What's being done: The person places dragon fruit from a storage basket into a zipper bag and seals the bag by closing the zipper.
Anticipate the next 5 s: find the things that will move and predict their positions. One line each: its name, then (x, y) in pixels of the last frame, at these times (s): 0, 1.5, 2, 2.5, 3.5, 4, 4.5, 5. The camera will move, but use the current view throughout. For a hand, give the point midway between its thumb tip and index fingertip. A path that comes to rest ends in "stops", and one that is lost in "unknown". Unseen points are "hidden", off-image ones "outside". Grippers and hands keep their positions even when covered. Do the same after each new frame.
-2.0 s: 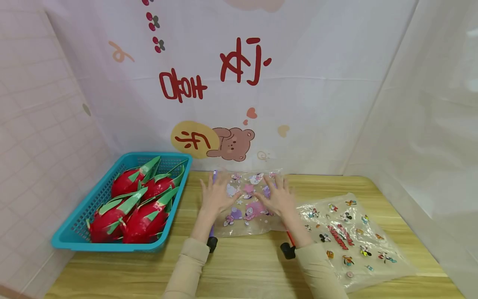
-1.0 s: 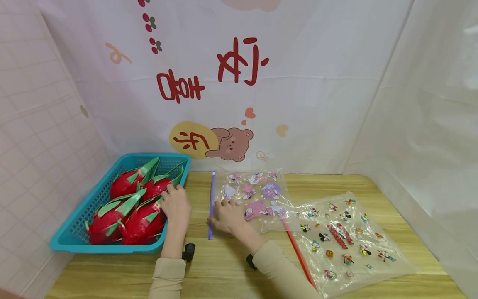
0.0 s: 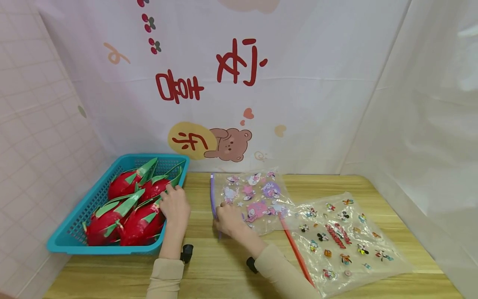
clear bag with purple zipper: (251, 202) (260, 194) (258, 195) (247, 196) (242, 194) stops
left hand: (177, 195) (228, 201) (229, 206) (229, 220) (227, 228) (232, 225) (235, 230) (234, 229)
right hand: (219, 221) (245, 206) (248, 217) (256, 200) (257, 189) (260, 188) (261, 185) (258, 188)

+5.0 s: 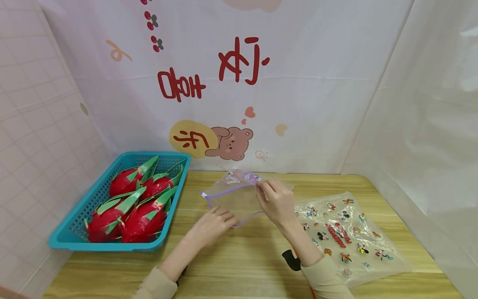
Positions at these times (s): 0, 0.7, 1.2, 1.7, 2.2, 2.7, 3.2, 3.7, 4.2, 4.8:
red dragon fruit: (145, 222) (145, 222) (148, 220) (149, 219) (150, 219) (152, 209) (153, 197) (175, 201) (200, 213) (212, 222)
left hand: (235, 227) (176, 200) (157, 218) (160, 222) (159, 222) (155, 213) (157, 202) (179, 209) (205, 222) (218, 232)

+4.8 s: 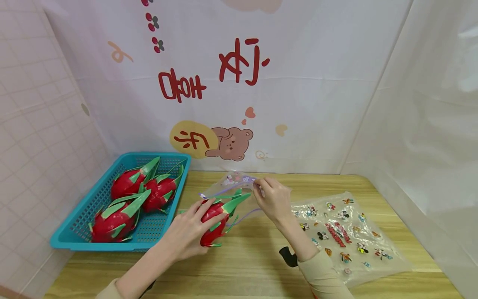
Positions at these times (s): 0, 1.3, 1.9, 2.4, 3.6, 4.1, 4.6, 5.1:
red dragon fruit: (214, 222) (227, 222) (227, 219) (230, 221) (228, 219) (229, 220) (227, 219) (231, 216)
left hand: (219, 232) (232, 236) (232, 227) (235, 229) (230, 233) (229, 231) (228, 229) (235, 229)
right hand: (256, 185) (248, 189) (248, 199) (248, 199) (250, 209) (251, 216) (254, 214) (253, 206)

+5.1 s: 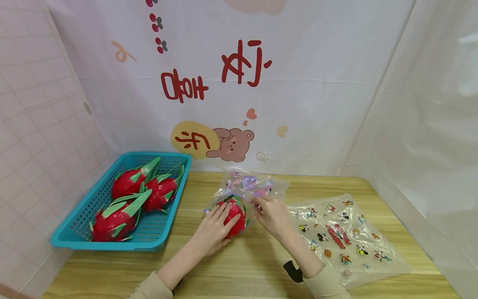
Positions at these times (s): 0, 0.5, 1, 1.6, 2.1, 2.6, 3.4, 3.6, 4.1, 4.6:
red dragon fruit: (232, 217) (232, 217) (235, 218) (237, 218) (236, 214) (237, 211) (237, 208) (237, 207) (236, 203) (238, 201)
left hand: (236, 230) (234, 226) (237, 228) (242, 229) (239, 224) (240, 220) (238, 216) (240, 215) (239, 212) (246, 216)
right hand: (254, 206) (252, 197) (249, 193) (249, 190) (250, 191) (251, 193) (252, 196) (253, 196) (253, 195) (257, 195)

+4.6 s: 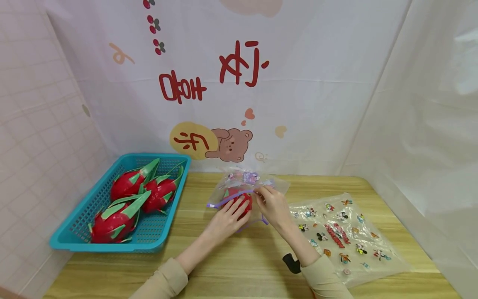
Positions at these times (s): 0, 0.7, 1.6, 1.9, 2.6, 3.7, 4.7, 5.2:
left hand: (245, 216) (244, 210) (247, 207) (246, 202) (247, 202) (241, 203) (250, 211) (246, 208)

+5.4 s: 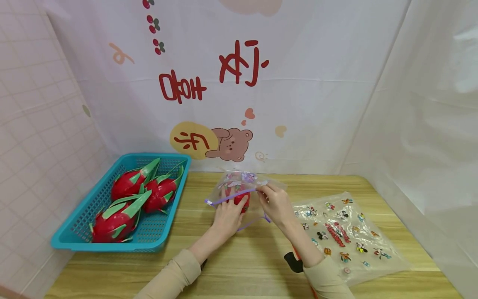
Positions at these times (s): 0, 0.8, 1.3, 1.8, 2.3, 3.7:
red dragon fruit: (236, 197) (234, 188) (234, 185) stops

